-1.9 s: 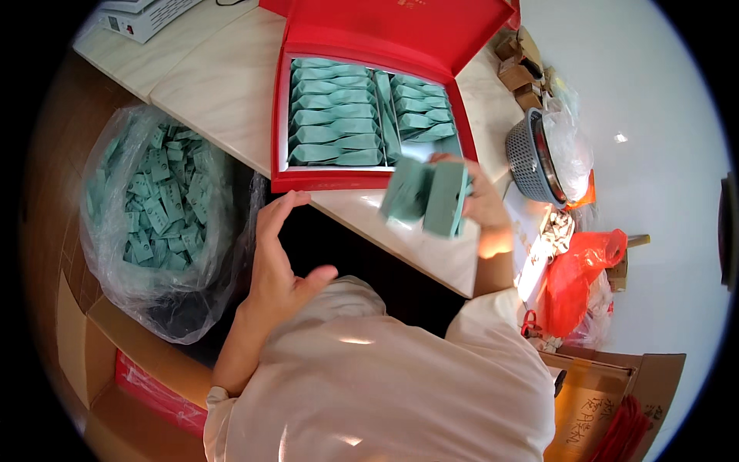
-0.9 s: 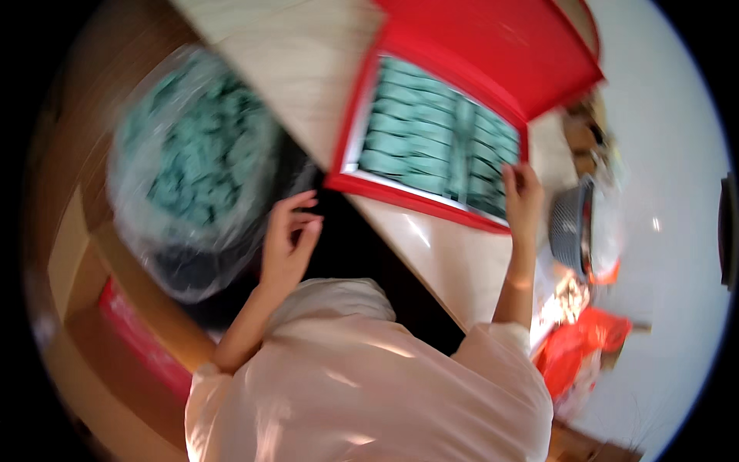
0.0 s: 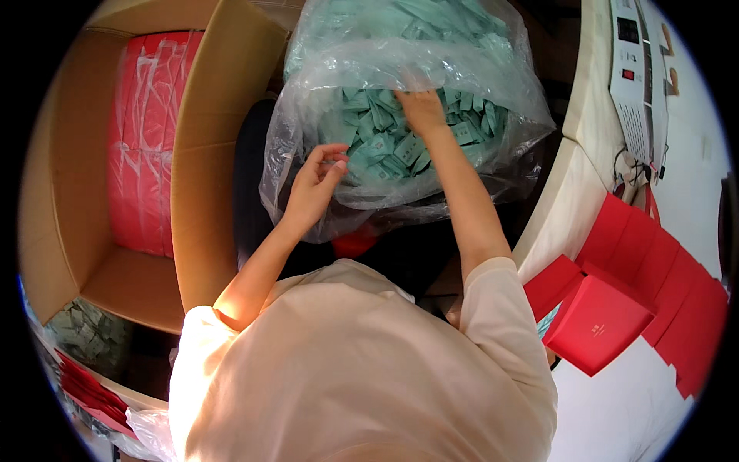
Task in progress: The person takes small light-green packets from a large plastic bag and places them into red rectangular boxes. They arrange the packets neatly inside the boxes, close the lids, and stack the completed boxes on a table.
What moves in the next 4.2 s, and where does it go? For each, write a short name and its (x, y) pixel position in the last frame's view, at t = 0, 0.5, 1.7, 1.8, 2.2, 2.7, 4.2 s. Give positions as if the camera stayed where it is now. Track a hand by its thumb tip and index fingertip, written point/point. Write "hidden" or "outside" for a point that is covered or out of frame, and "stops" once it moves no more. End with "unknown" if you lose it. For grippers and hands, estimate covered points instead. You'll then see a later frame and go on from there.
small stack of light-green packets: hidden hidden (387, 154) (403, 166) (429, 197) (346, 273) (467, 356)
left hand: (341, 163)/(345, 149) (336, 165)/(341, 152) (361, 178)/(358, 140) (378, 183)/(383, 136) (380, 167)/(377, 124) (375, 138)/(372, 131) (446, 354)/(482, 331)
right hand: (411, 103)/(395, 78) (425, 122)/(420, 114) (387, 155)/(395, 141) (403, 162)/(404, 151) (439, 187)/(431, 178) (347, 275)/(345, 258) (475, 371)/(485, 371)

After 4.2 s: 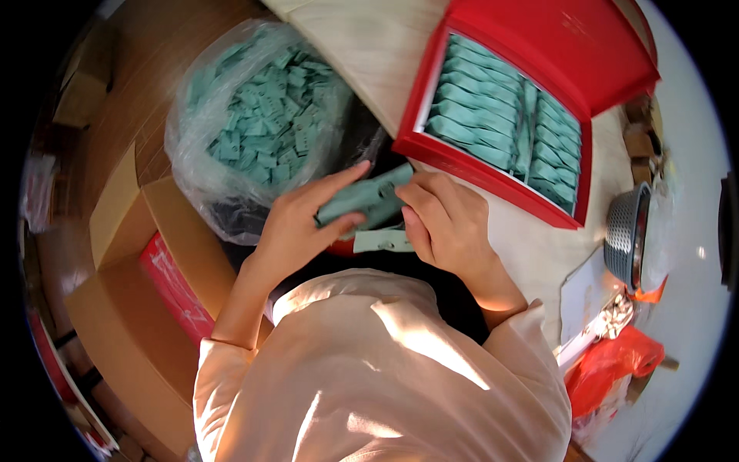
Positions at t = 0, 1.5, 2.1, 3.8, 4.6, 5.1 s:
red gift box with hinged lid: (514, 115) (514, 115) (514, 115) (514, 115) (514, 115) (517, 131)
small stack of light-green packets: (367, 199) (557, 187) (550, 191) hidden hidden hidden
translucent sheet with gold lettering: (589, 295) (589, 295) (589, 295) (534, 131) (530, 125) hidden
left hand: (362, 220)/(361, 164) (509, 148)/(548, 148) (519, 201)/(535, 182) (445, 54)/(445, 30) (447, 55)/(446, 21) (464, 36)/(452, 33)
right hand: (407, 204)/(403, 189) (567, 192)/(568, 179) (560, 211)/(565, 192) (479, 148)/(499, 116) (641, 107)/(623, 91) (622, 171)/(606, 158)

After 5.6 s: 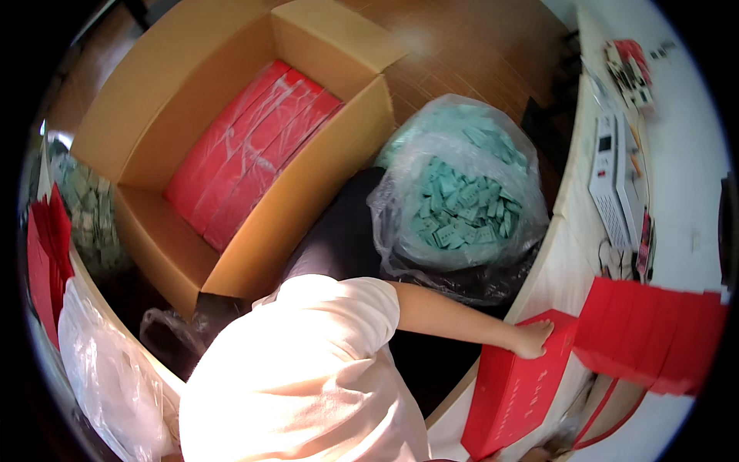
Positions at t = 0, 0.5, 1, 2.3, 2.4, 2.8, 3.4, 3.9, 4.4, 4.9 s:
red gift box with hinged lid: (520, 387) (518, 312) (570, 274) hidden hidden hidden hidden hidden hidden hidden
left hand: (543, 352)/(550, 323) (524, 303)/(513, 259) (528, 215)/(517, 197) unknown
right hand: (491, 449)/(501, 444) (535, 396)/(528, 383) (554, 364)/(546, 348) unknown

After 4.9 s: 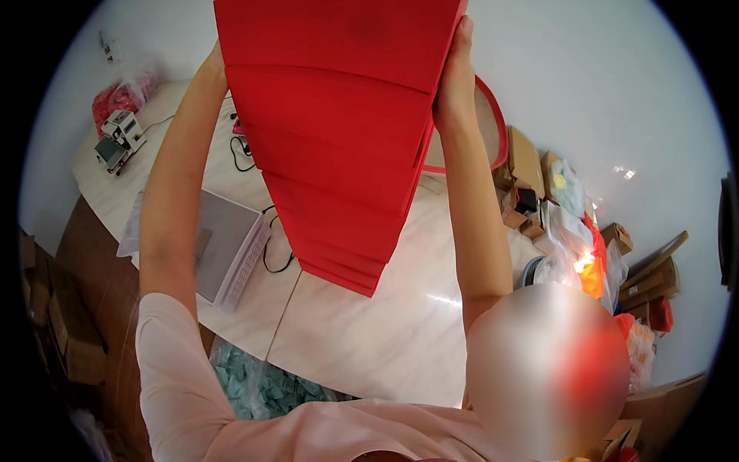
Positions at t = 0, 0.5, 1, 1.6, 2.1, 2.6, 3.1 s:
left hand: (255, 4)/(279, 6) (268, 68)/(285, 72) (272, 94)/(288, 99) (259, 110)/(274, 110) (225, 282)/(234, 272) (268, 385)/(275, 381) (282, 457)/(280, 454)
right hand: (471, 24)/(435, 16) (468, 109)/(444, 94) (447, 133)/(432, 127) (467, 179)/(460, 165) (420, 313)/(409, 307) (352, 287)/(347, 279) (307, 433)/(302, 429)

